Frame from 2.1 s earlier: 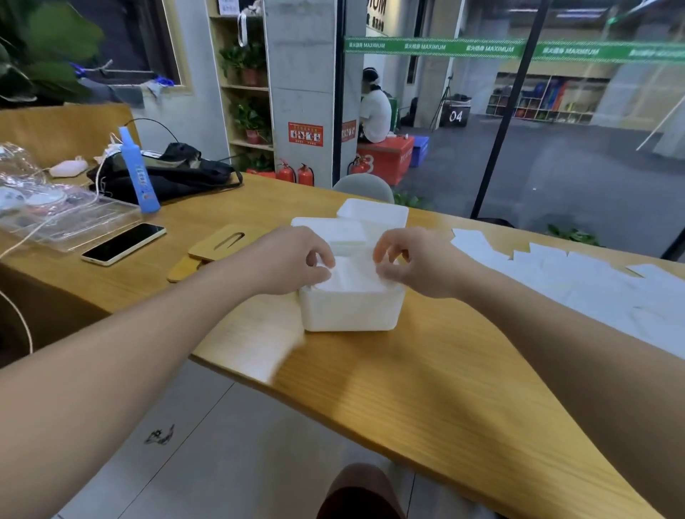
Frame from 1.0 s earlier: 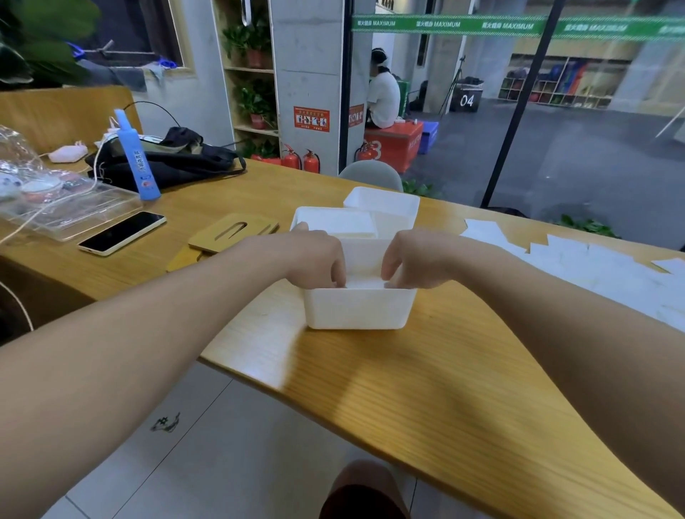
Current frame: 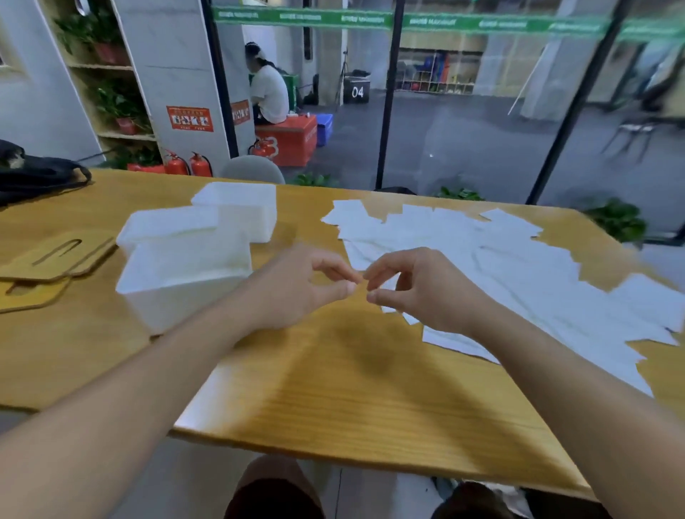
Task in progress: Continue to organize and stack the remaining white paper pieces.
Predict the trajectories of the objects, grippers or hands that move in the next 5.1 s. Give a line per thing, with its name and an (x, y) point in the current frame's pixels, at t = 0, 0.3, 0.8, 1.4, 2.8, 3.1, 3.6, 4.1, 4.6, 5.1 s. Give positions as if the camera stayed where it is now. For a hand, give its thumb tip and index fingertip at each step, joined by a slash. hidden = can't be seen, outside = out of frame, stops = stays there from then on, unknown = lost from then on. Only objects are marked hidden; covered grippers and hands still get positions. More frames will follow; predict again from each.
white paper piece: hidden (395, 296) (395, 296) (393, 295) (367, 320) (358, 324) (352, 323) stops
white paper piece: hidden hidden hidden hidden hidden (388, 291) (386, 292) (386, 287) (378, 280) (372, 286)
left hand: (355, 282)/(360, 281) (387, 282)/(396, 277) (387, 274)/(396, 268) (380, 274)/(393, 270) (376, 293)/(392, 247) (370, 303)/(381, 276) (366, 294)/(359, 294) (367, 259)/(379, 258) (368, 272)/(378, 241) (365, 268)/(364, 264)
right hand: (369, 294)/(366, 283) (409, 288)/(412, 280) (409, 278)/(414, 277) (405, 269)/(410, 281) (391, 282)/(391, 254) (389, 306)/(386, 290) (390, 273)/(398, 287) (386, 274)/(385, 279) (394, 274)/(391, 250) (394, 273)/(386, 261)

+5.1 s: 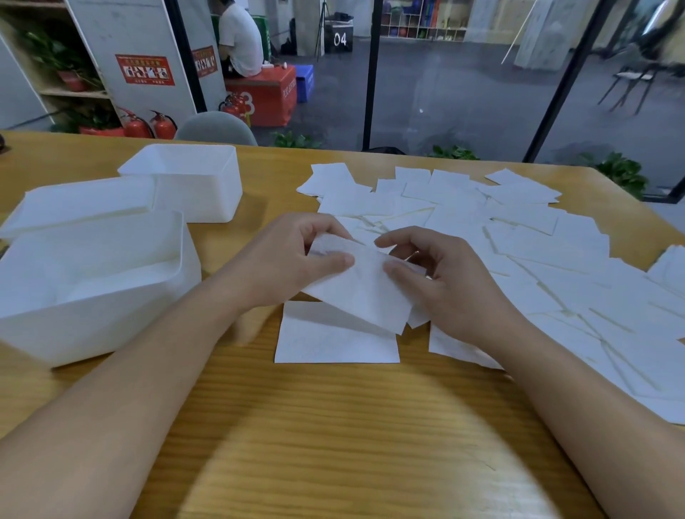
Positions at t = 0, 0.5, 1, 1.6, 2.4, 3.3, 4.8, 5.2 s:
white paper piece: (362, 282) (336, 327) (335, 332) (342, 336) (341, 336) (341, 336) hidden hidden
white paper piece: hidden hidden (376, 279) (376, 283) (377, 284) (365, 267) (332, 353) (342, 329)
left hand: (352, 258)/(350, 252) (323, 306)/(334, 279) (339, 300)/(315, 289) (343, 304)/(330, 298) (352, 286)/(372, 281) (349, 244)/(361, 253) (351, 317)/(364, 317) (357, 300)/(362, 282)
right hand: (390, 264)/(380, 249) (370, 303)/(362, 260) (377, 291)/(377, 263) (390, 274)/(396, 286) (389, 272)/(394, 284) (403, 253)/(389, 230) (375, 286)/(375, 290) (378, 265)/(377, 271)

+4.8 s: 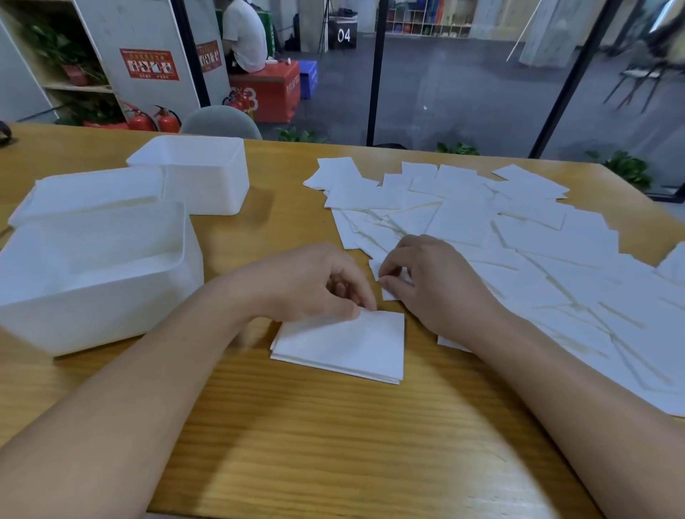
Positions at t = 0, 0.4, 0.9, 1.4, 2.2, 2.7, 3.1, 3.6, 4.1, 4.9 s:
white paper piece: (342, 342) (352, 320) (350, 332) (350, 332) hidden hidden hidden hidden hidden hidden
white paper piece: (382, 276) (392, 275) (373, 289) (356, 295) (351, 318) stops
left hand: (360, 308)/(373, 308) (365, 292)/(370, 274) (364, 256)/(377, 252) (334, 263)/(348, 256) (322, 277)/(326, 274) (349, 284)/(353, 281) (347, 279)/(354, 274) (349, 281)/(358, 277) stops
right hand: (384, 278)/(383, 282) (388, 256)/(387, 262) (380, 263)/(372, 255) (398, 265)/(396, 246) (386, 264)/(392, 261) (396, 263)/(395, 272) (381, 260)/(387, 265) (401, 253)/(407, 275) (402, 255)/(410, 278) (397, 255)/(402, 272)

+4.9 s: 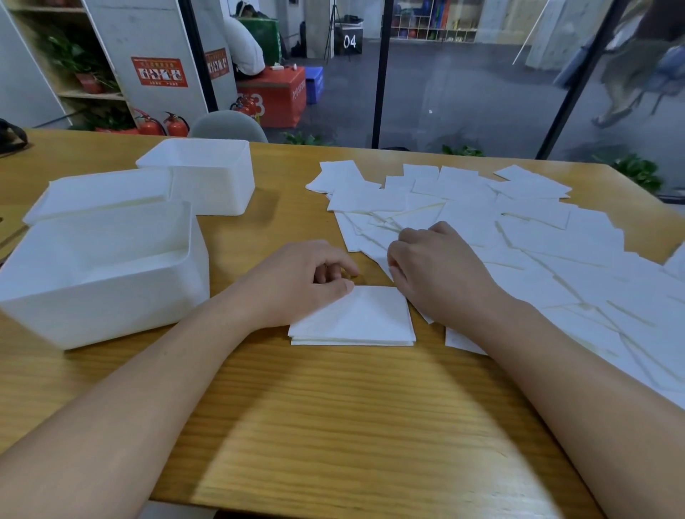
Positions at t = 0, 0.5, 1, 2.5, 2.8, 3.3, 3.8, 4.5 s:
white paper piece: (382, 259) (366, 253) (359, 250) (352, 315) (346, 314) (346, 314) (346, 314) hidden
white paper piece: hidden hidden hidden (386, 259) (402, 261) (373, 244) (373, 238) (353, 302)
left hand: (352, 283)/(359, 276) (345, 244)/(366, 240) (355, 256)/(349, 207) (350, 286)/(351, 283) (344, 249)/(360, 241) (349, 248)/(348, 234) (336, 235)/(329, 186) (322, 262)/(340, 241)
right hand: (398, 253)/(403, 270) (373, 261)/(375, 271) (377, 255)/(380, 204) (395, 264)/(394, 271) (384, 263)/(383, 267) (380, 249)/(383, 216) (405, 236)/(402, 246) (391, 291)/(393, 271)

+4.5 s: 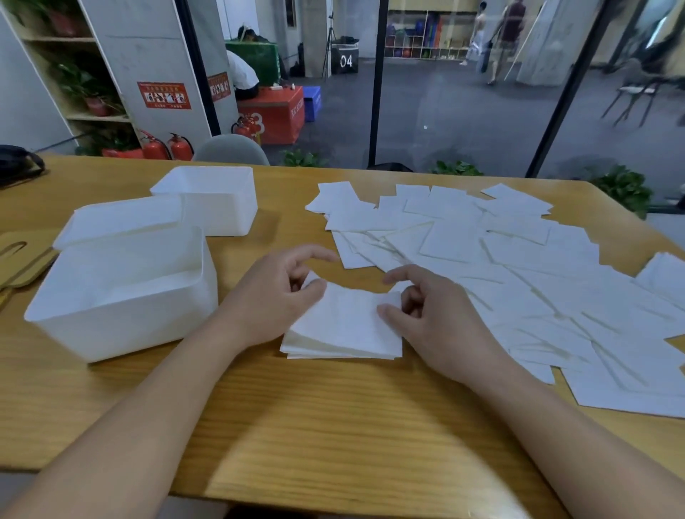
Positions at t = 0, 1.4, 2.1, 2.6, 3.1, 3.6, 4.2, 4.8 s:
white paper piece: hidden (382, 261) (364, 275) (337, 298) (329, 298) (329, 298) (329, 298) hidden
white paper piece: (352, 253) (352, 253) (352, 253) (352, 253) (347, 247) (336, 246) (335, 292) (343, 321)
left hand: (320, 280)/(337, 261) (344, 264)/(360, 246) (326, 275)/(329, 251) (312, 300)/(314, 293) (329, 280)/(332, 282) (322, 247)/(336, 255) (314, 264)/(325, 252) (324, 296)/(326, 285)
right hand: (383, 306)/(384, 288) (380, 288)/(379, 294) (399, 277)/(399, 269) (379, 300)/(387, 288) (357, 260)/(357, 266) (341, 275)/(342, 278) (364, 274)/(357, 264) (376, 300)/(382, 283)

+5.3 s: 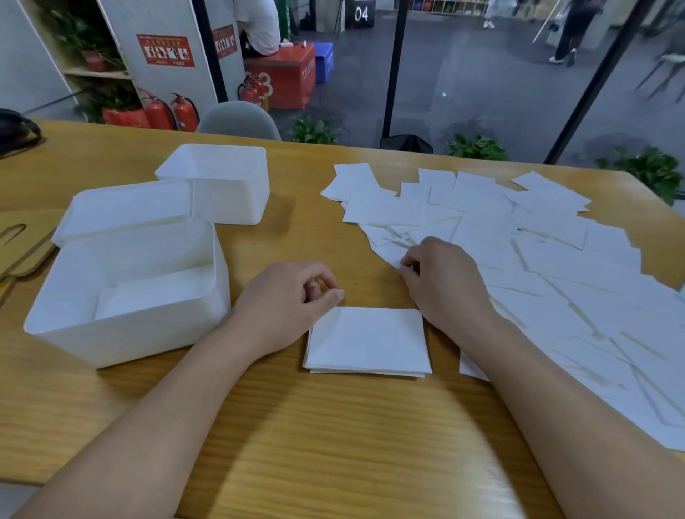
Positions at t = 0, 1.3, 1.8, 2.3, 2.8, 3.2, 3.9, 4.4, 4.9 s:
white paper piece: (394, 255) (367, 299) (368, 338) (368, 340) (368, 340) (368, 340) (368, 340) (368, 340) hidden
white paper piece: hidden (381, 239) (381, 239) (380, 237) (368, 268) (362, 279) (368, 285) (375, 285) (367, 339)
white paper piece: hidden hidden hidden hidden (376, 244) (364, 253) (373, 272) stops
left hand: (342, 292)/(338, 294) (335, 265)/(343, 256) (344, 307)/(349, 299) (339, 293)/(343, 297) (339, 297)/(343, 297) (337, 296)/(344, 296) (343, 270)/(339, 266) (330, 254)/(325, 256) (338, 301)/(348, 278)
right hand: (408, 264)/(409, 275) (408, 269)/(401, 264) (395, 306)/(402, 300) (377, 258)/(376, 246) (394, 285)/(407, 292) (395, 288)/(381, 277) (394, 276)/(393, 266) (414, 259)/(418, 259) (394, 322)/(408, 296)

